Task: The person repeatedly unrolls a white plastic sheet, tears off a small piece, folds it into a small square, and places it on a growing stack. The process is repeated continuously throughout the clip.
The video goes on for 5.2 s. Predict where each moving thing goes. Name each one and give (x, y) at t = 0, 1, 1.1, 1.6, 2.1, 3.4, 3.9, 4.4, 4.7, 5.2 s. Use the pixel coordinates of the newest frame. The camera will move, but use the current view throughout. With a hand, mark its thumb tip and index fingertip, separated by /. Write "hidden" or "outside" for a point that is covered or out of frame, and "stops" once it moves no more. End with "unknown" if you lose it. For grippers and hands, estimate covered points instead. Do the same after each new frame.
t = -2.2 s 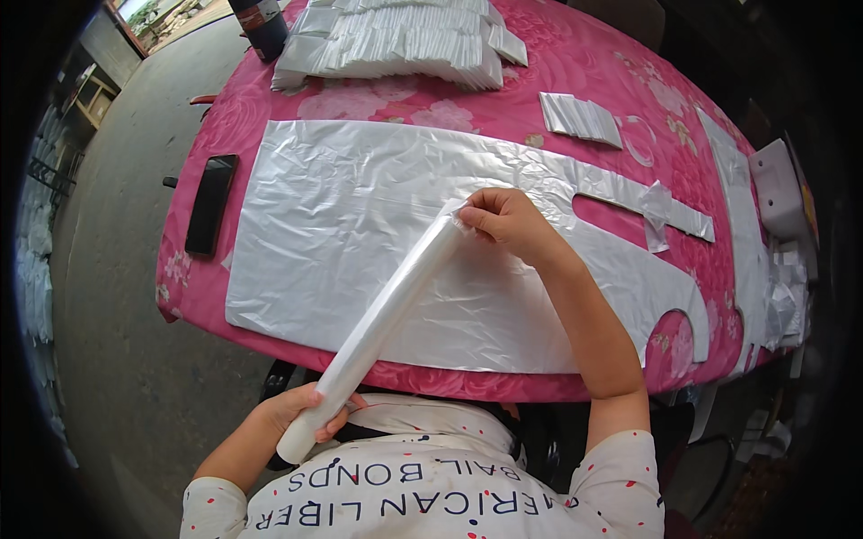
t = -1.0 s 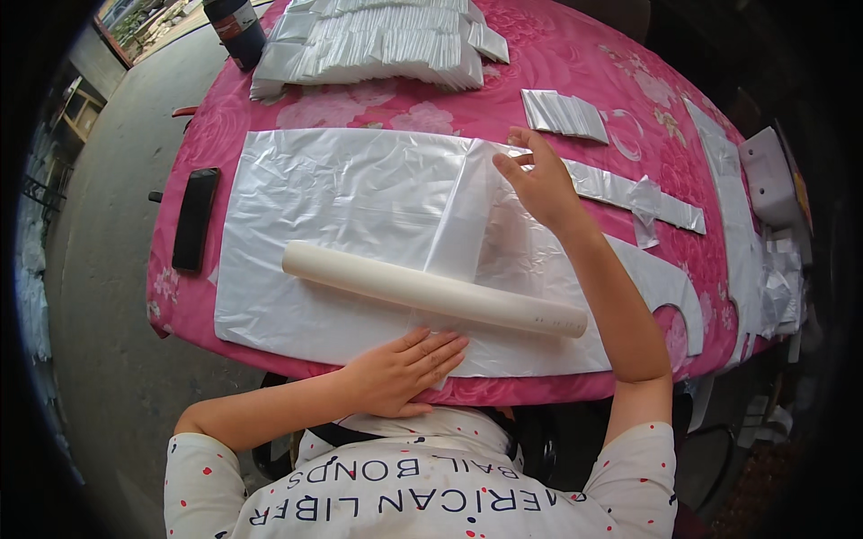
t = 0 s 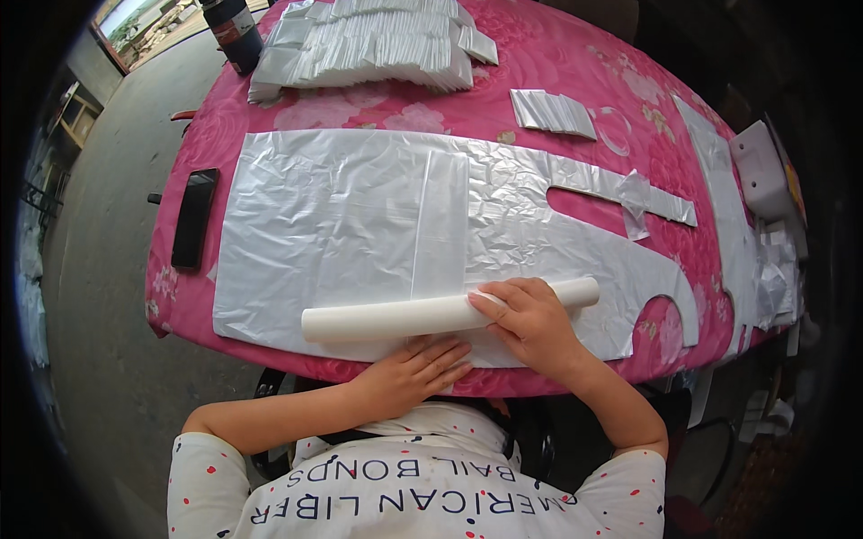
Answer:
white plastic pipe: (452, 313) (442, 179) stops
white plastic bag: (440, 267) (436, 285) (436, 286) (443, 284) (443, 252) (437, 285) (434, 258) (434, 243) (444, 256) (440, 256)
left hand: (434, 388)/(466, 362) (409, 393)/(436, 377) (407, 390)/(437, 368) (417, 324)/(433, 284) (450, 333)/(441, 267) (412, 329)/(431, 300) (416, 273)/(393, 228) (450, 296)/(459, 249) (464, 305)/(436, 231) unknown
right hand: (496, 322)/(477, 292) (466, 329)/(432, 306) (461, 333)/(432, 307) (463, 313)/(454, 297) (457, 271)/(461, 283) (464, 317)/(448, 303) (449, 261)/(461, 281) (451, 255)/(462, 278) (451, 258)/(461, 280) (455, 283)/(470, 282)

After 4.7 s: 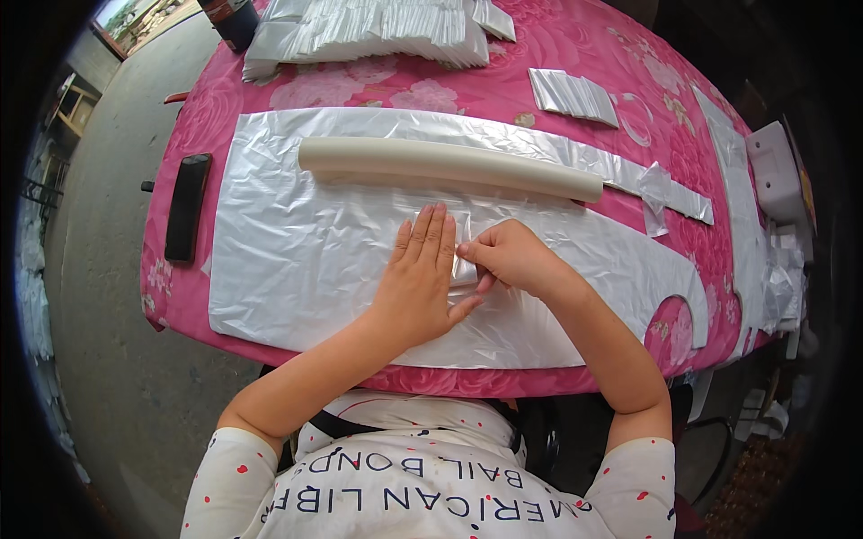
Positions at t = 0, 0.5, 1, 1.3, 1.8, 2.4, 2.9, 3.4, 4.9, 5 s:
white plastic pipe: (453, 163) (453, 163) (453, 163) (453, 163) (453, 163) (453, 163) (453, 163) (453, 163) (534, 282) (536, 281)
white plastic bag: (456, 248) (451, 249) (446, 251) (446, 251) (446, 251) (352, 347) (489, 184) (591, 104) (603, 101) (603, 101)
white plastic bag: (384, 232) (384, 232) (384, 232) (384, 232) (384, 232) (384, 232) (384, 232) (384, 232) (457, 228) (464, 230)
right hand: (463, 249)/(473, 273) (466, 277)/(482, 275) (376, 468)/(380, 453) outside (412, 452)/(379, 445) (312, 396)/(291, 355) (515, 170)/(516, 167) (603, 106)/(617, 106) (693, 310)/(696, 306) (697, 311)/(700, 312)

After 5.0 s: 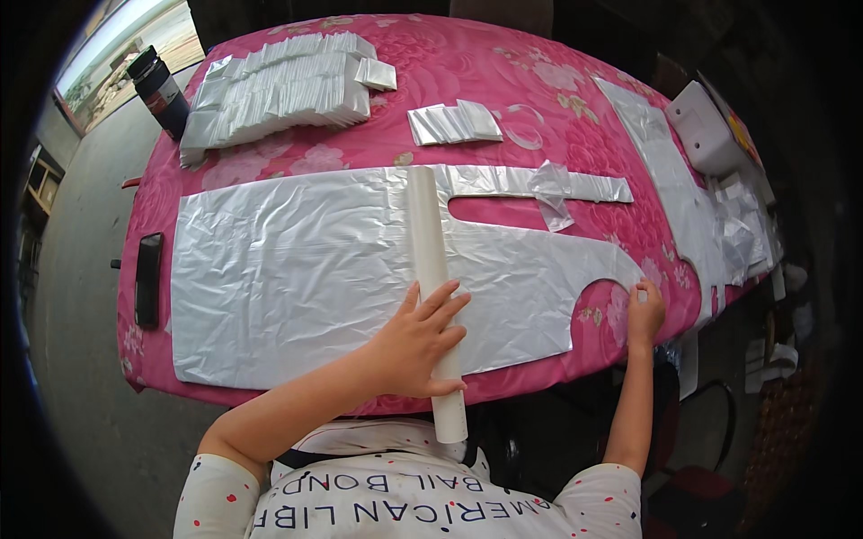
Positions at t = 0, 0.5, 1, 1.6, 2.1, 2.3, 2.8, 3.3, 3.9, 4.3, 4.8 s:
white plastic bag: (376, 269) (361, 273) (342, 279) (344, 282) (322, 271) (322, 271) (322, 271) (335, 275) (321, 246) (313, 273) (299, 262)
left hand: (460, 384)/(453, 335) (413, 341)/(416, 314) (364, 366)/(367, 353) (215, 306)/(216, 306) (362, 317)/(370, 283) (420, 310)/(420, 263) (418, 310)/(415, 265) (418, 313)/(413, 266) (427, 313)/(416, 265) (423, 306)/(417, 264) (378, 175)/(408, 189)
right hand: (638, 286)/(642, 286) (399, 413)/(384, 371) (413, 426)/(411, 392) (442, 412)/(464, 397) (445, 410)/(465, 400) (448, 415)/(466, 405) (425, 226)/(439, 261) (583, 146)/(569, 135) (231, 253)/(222, 232) (210, 354)/(189, 298) (449, 320)/(446, 277)

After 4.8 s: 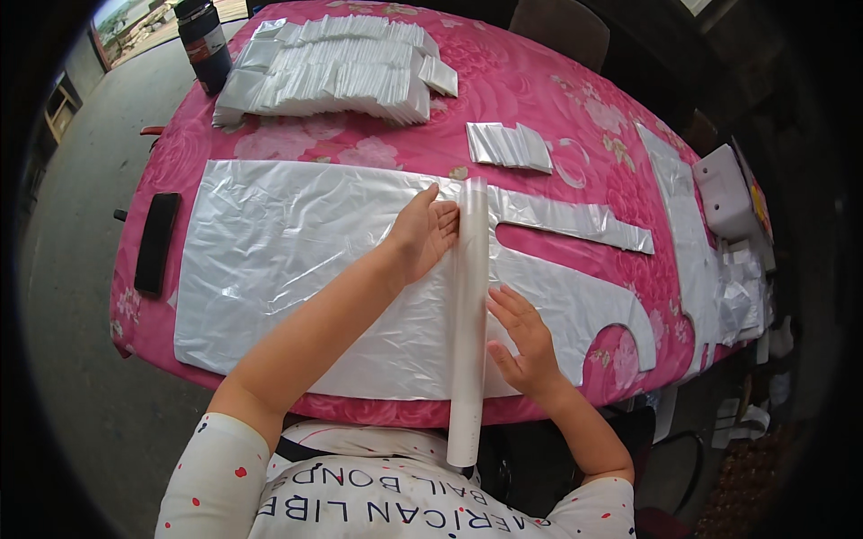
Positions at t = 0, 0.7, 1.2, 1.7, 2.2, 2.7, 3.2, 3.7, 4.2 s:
white plastic pipe: (471, 318) (309, 314) (228, 298) (204, 300) (276, 295) (323, 344) (316, 367) (330, 368) (362, 385)
white plastic bag: (364, 269) (307, 273) (227, 264) (195, 269) (268, 257) (336, 312) (332, 330) (397, 284) (394, 285)
left hand: (435, 184)/(457, 203) (196, 268)/(233, 262) (209, 397)/(203, 368) (219, 431)/(236, 379) (267, 442)/(304, 410) (282, 416)/(317, 418) (279, 428)/(314, 437) (276, 454)/(296, 445) (302, 414)/(301, 380)
right hand: (484, 343)/(488, 302) (275, 402)/(241, 356) (207, 314)/(191, 275) (185, 261)/(214, 223) (251, 276)/(259, 251) (367, 234)/(376, 223) (385, 249)/(386, 251) (480, 197)/(478, 201) (470, 191)/(467, 194)

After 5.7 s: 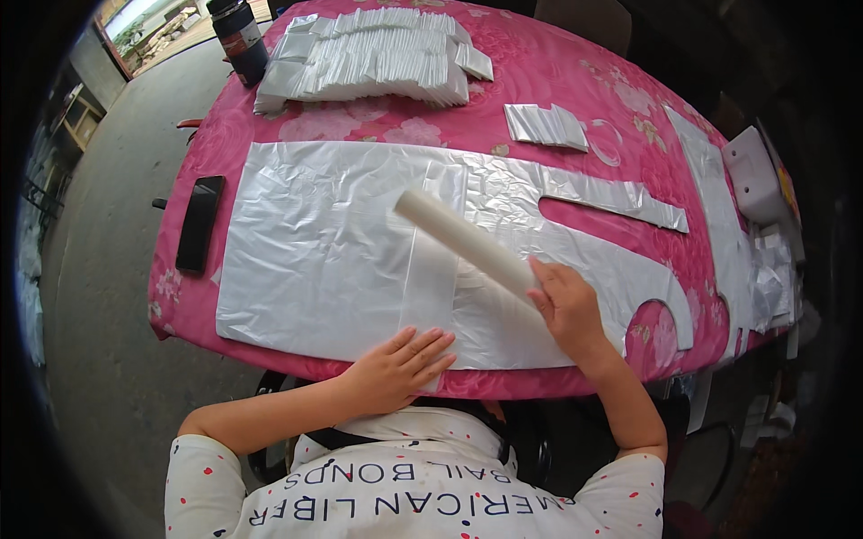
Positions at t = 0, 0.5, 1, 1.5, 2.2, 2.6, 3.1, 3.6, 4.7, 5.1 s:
white plastic pipe: (494, 260) (456, 205) (450, 184) stops
white plastic bag: (431, 276) (432, 280) (434, 301) (432, 298) (437, 258) (435, 247) (435, 292) (432, 263) (443, 267) (422, 239)
left hand: (420, 394)/(449, 356) (428, 390)/(460, 364) (407, 392)/(435, 374) (402, 356)/(429, 313) (438, 333)/(428, 273) (422, 304)/(428, 259) (407, 337)/(430, 306) (417, 280)/(399, 232) (462, 312)/(433, 233) (359, 384)/(374, 376)
right hand: (529, 291)/(532, 259) (461, 216)/(455, 189) (468, 273)/(437, 247) (455, 332)/(439, 309) (448, 288)/(457, 283) (458, 286)/(438, 254) (459, 318)/(442, 306) (452, 269)/(460, 287) (474, 293)/(486, 285) (386, 274)/(396, 227)

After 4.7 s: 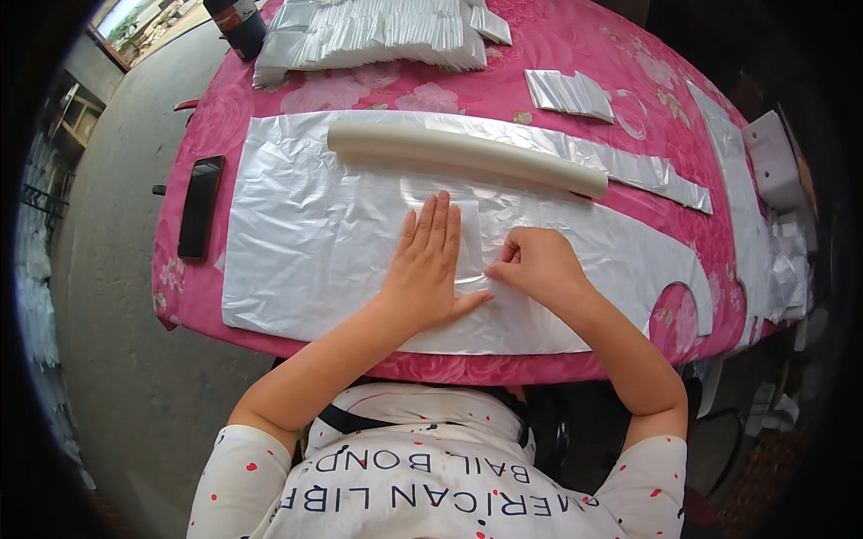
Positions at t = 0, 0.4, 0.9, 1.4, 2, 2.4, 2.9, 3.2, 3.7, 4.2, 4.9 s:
white plastic pipe: (471, 154) (471, 154) (471, 154) (471, 154) (467, 160) (482, 231) (541, 263) (541, 264) (555, 267) (545, 268) (545, 268)
white plastic bag: (464, 243) (441, 213) (529, 146) (588, 104) (604, 102) stops
white plastic bag: (387, 229) (387, 229) (387, 229) (387, 229) (387, 229) (387, 229) (387, 229) (527, 235) (468, 231) (446, 229) (447, 229)
left hand: (483, 290)/(454, 206) (376, 369)/(390, 359) (362, 388)/(359, 385) (390, 359)/(394, 338) (407, 351)/(418, 329) (501, 329)/(512, 256) (554, 376)/(557, 315) (553, 373)/(557, 314) (568, 351)/(570, 291) (466, 315)/(471, 302) (508, 330)/(492, 321)
right hand: (496, 270)/(509, 261) (402, 251)/(413, 200) (344, 381)/(332, 352) (599, 104)/(594, 106) (560, 199)/(565, 169) (536, 341)/(537, 295) (697, 292)/(702, 281) (699, 291)/(702, 289) (591, 317)/(596, 287) (507, 382)/(501, 339) (499, 356)/(509, 342)

